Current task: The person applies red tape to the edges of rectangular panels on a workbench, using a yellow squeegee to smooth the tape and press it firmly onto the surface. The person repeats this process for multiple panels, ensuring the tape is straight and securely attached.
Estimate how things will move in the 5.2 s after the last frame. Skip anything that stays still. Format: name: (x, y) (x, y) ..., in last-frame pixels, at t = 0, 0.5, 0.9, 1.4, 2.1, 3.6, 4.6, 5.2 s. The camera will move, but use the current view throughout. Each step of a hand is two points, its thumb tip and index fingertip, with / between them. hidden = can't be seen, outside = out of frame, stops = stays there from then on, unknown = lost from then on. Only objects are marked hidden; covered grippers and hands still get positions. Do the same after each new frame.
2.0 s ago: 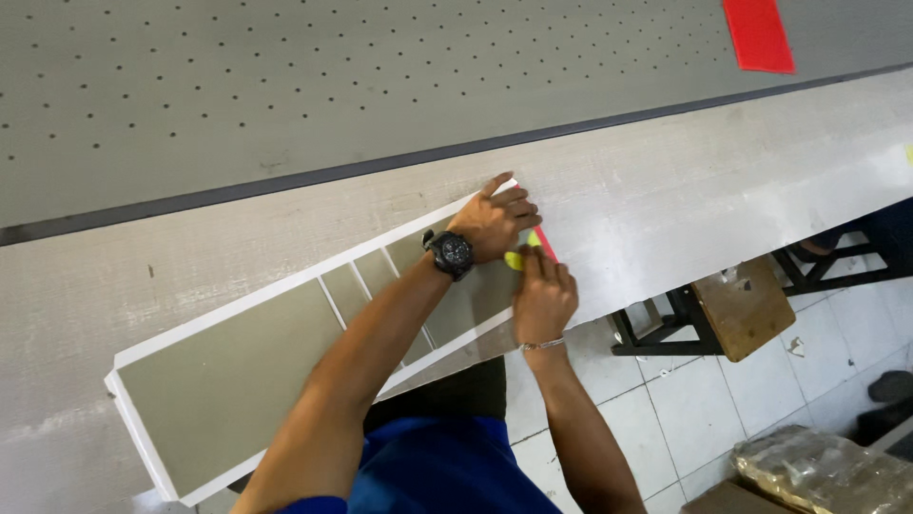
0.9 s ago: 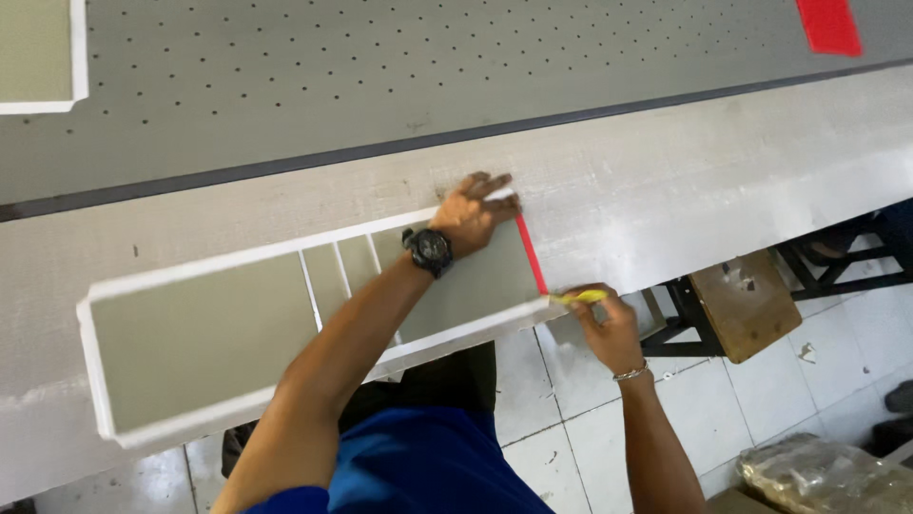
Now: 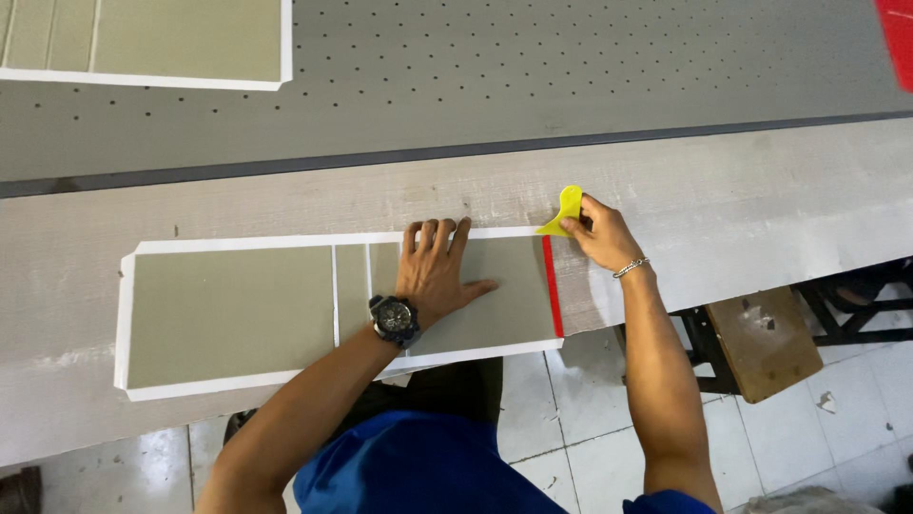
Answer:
yellow plastic squeegee: (565, 211) (561, 219) (545, 207) (543, 271) (523, 271) (500, 227) (478, 245) (568, 216)
grey panel with red cover: (348, 310) (346, 314) (348, 319) (345, 319) (337, 317) (425, 287) (482, 279) (479, 280)
left hand: (494, 287)/(466, 223) (495, 289)/(470, 232) (493, 290)/(469, 252) (475, 302)/(468, 249) (425, 306)/(418, 243) (457, 288)/(451, 247) (457, 276)/(439, 231) (443, 293)/(431, 243)
right hand: (559, 225)/(563, 215) (553, 224)/(561, 219) (541, 217)/(547, 211) (559, 277)/(545, 261) (517, 276)/(523, 273) (507, 240)/(502, 230) (489, 251)/(467, 247) (565, 233)/(565, 223)

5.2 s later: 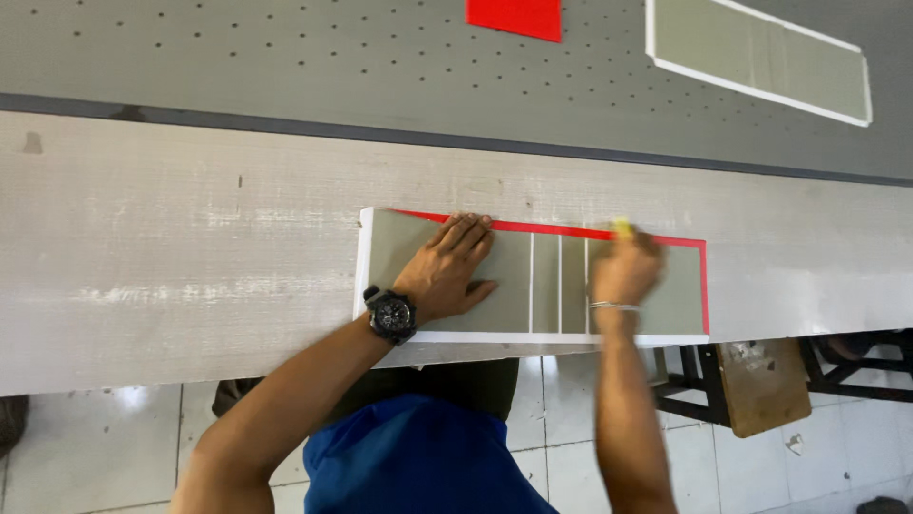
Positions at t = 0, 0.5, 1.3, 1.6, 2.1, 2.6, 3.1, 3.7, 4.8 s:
yellow plastic squeegee: (623, 230) (537, 222) (474, 200) (466, 245) (407, 240) (612, 207) (730, 330) (719, 352) (639, 271)
grey panel with red cover: (535, 281) (535, 284) (526, 283) (531, 287) (534, 284) (540, 290) (531, 287) (440, 204) (384, 298)
left hand: (495, 287)/(492, 235) (442, 269)/(428, 211) (428, 285)/(408, 225) (428, 285)/(380, 220) (423, 287)/(372, 219) (431, 287)/(384, 223) (570, 308)/(574, 226) (386, 153)/(386, 152) (432, 295)/(438, 280)
right hand: (616, 245)/(618, 236) (527, 227)/(525, 222) (487, 218)/(472, 207) (463, 251)/(456, 242) (413, 245)/(405, 237) (602, 222)/(612, 219) (719, 325)/(724, 336) (708, 346)/(710, 346) (626, 276)/(633, 282)

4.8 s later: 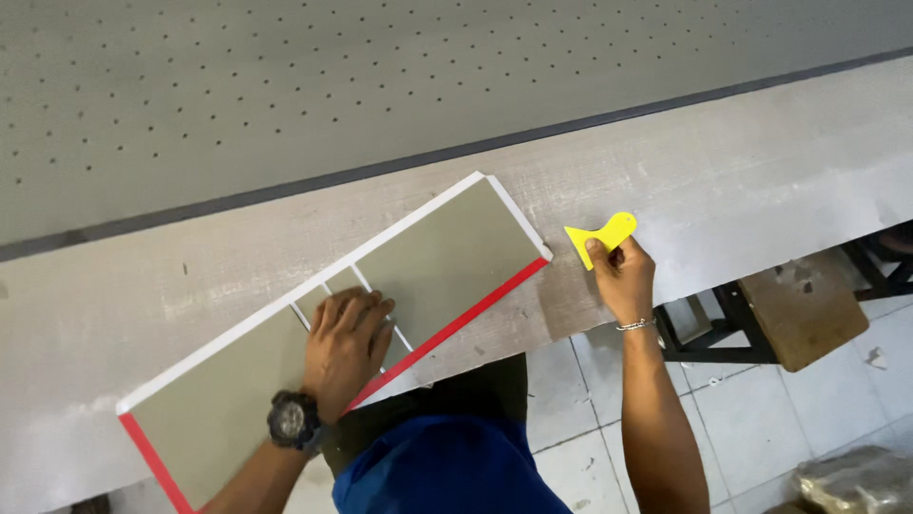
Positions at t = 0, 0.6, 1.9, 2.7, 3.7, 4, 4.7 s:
yellow plastic squeegee: (601, 237) (575, 227) (556, 259) (558, 245) (580, 270) (577, 266) (557, 238)
left hand: (390, 321)/(392, 305) (395, 309)/(390, 308) (390, 309)/(390, 308) (391, 310)/(390, 308) (515, 249)/(534, 204) (520, 252)/(527, 210) (502, 224)/(512, 221)
right hand: (589, 246)/(599, 250) (576, 229)/(583, 229) (573, 256)/(559, 255) (574, 245)/(562, 243) (575, 276)/(584, 274) (569, 272)/(580, 269) (544, 245)/(553, 243)

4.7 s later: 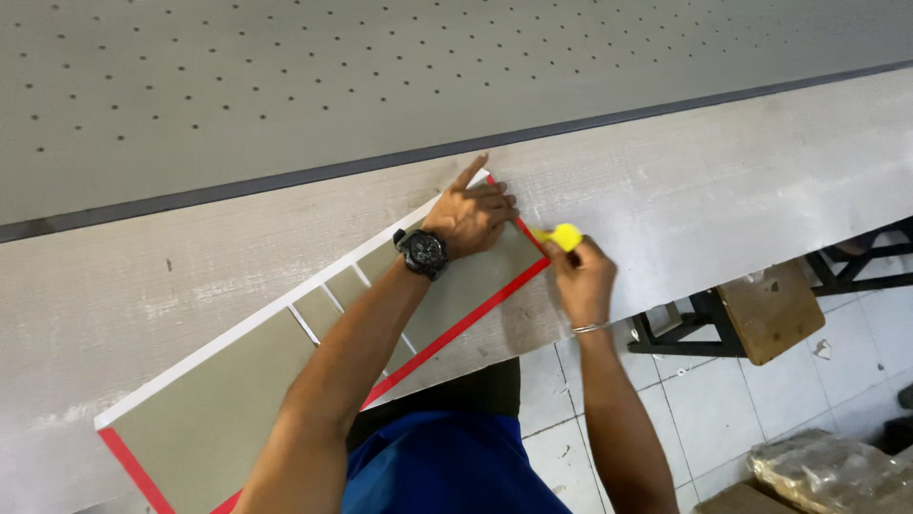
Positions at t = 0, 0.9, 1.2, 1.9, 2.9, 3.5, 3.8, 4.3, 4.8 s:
yellow plastic squeegee: (559, 237) (517, 198) (562, 307) (607, 344) (617, 327) (547, 202) (520, 195) (516, 264) (551, 247)
grey panel with red cover: (335, 343) (332, 343) (330, 353) (303, 350) (311, 321) (316, 309) stops
left hand: (504, 220)/(514, 218) (485, 179)/(495, 172) (489, 185)/(496, 181) (436, 253)/(413, 201) (454, 271)/(427, 221) (462, 275)/(439, 225) (464, 276)/(444, 242) (447, 289)/(439, 247) (442, 296)/(434, 252)
right hand: (546, 243)/(555, 241) (515, 205)/(512, 204) (558, 309)/(552, 303) (599, 348)/(600, 338) (615, 345)/(621, 348) (544, 213)/(547, 201) (519, 205)/(522, 198) (533, 267)/(512, 257) (540, 258)/(533, 258)

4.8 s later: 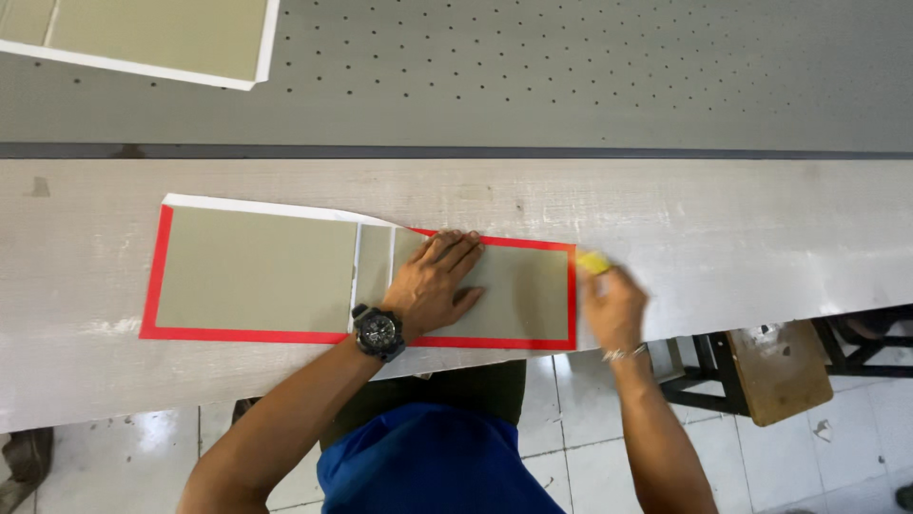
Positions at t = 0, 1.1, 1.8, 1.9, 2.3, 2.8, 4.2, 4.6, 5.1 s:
yellow plastic squeegee: (591, 263) (489, 277) (464, 111) (413, 99) (458, 91) (746, 233) (484, 214) (524, 238) (418, 228)
grey panel with red cover: (362, 280) (363, 283) (415, 302) (416, 302) (413, 304) (418, 303) (398, 272) stops
grey panel with white flaps: (128, 33) (128, 33) (279, 15) (299, 10) (411, 22) (726, 191) (684, 255) stops
left hand: (481, 290)/(481, 247) (457, 265)/(443, 226) (464, 278)/(442, 236) (464, 275)/(440, 237) (458, 273)/(439, 240) (459, 280)/(441, 240) (421, 265)/(421, 229) (418, 260)/(415, 228) (396, 244)/(407, 229)
right hand: (578, 271)/(572, 270) (504, 282)/(491, 270) (472, 116)/(460, 96) (430, 99)/(407, 65) (472, 102)/(455, 59) (744, 246)/(742, 222) (484, 223)/(470, 218) (518, 239)/(510, 234) (417, 242)/(413, 230)

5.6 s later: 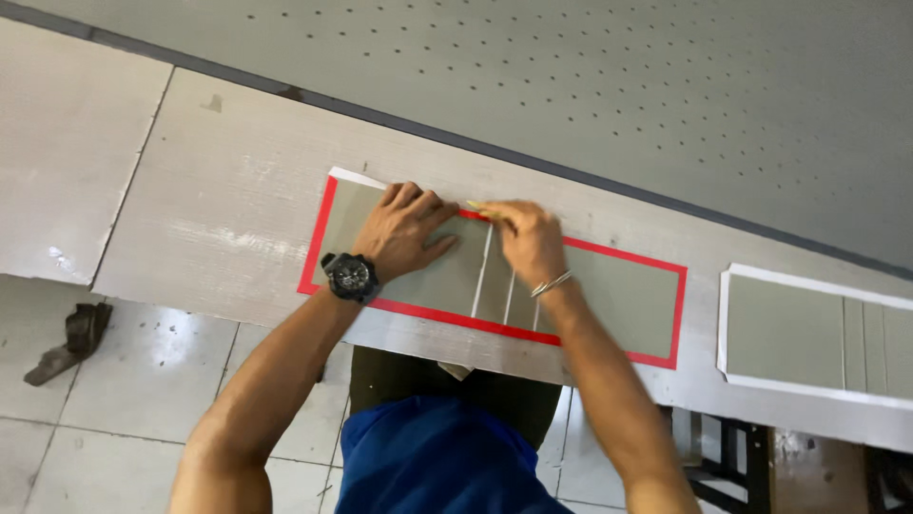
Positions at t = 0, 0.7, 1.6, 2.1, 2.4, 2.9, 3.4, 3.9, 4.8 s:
yellow plastic squeegee: (482, 210) (560, 227) (377, 238) (343, 237) (355, 168) (687, 279) (730, 294) (638, 98) (873, 316)
grey panel with red cover: (491, 271) (489, 273) (487, 277) (491, 280) (487, 283) (488, 276) (511, 267) outside (647, 25)
left hand: (455, 234)/(453, 209) (435, 248)/(444, 214) (361, 212)/(375, 196) (294, 190)/(300, 167) (315, 184)/(319, 156) (374, 199)/(347, 182) (350, 141)/(327, 132) (402, 213)/(393, 188) (400, 209)/(393, 192)
right hand: (496, 221)/(482, 212) (557, 242)/(564, 238) (389, 239)/(376, 230) (362, 237)/(347, 228) (352, 182)/(362, 180) (673, 283)/(682, 283) (725, 297)/(724, 299) (664, 79)/(664, 82) (860, 305)/(860, 318)

